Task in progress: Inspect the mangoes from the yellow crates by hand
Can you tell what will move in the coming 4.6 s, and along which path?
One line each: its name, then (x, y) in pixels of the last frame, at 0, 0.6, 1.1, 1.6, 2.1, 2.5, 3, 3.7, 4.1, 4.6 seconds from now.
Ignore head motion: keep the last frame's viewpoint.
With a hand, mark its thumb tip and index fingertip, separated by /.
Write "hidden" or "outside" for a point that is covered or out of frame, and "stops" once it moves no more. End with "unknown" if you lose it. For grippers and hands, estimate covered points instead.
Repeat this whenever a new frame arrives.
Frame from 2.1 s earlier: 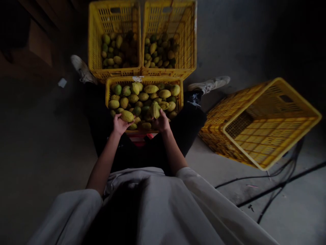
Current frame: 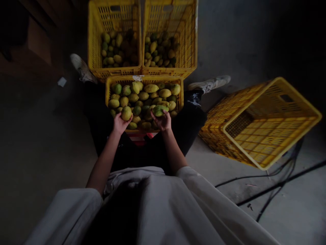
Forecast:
right hand: (162, 107)/(161, 106) (161, 105)/(155, 107) (164, 106)/(159, 106) (166, 106)/(161, 103) (165, 104)/(159, 104) (165, 105)/(158, 107) (162, 105)/(158, 107) (169, 104)/(161, 107) (164, 104)/(158, 108) (158, 107)/(157, 106)

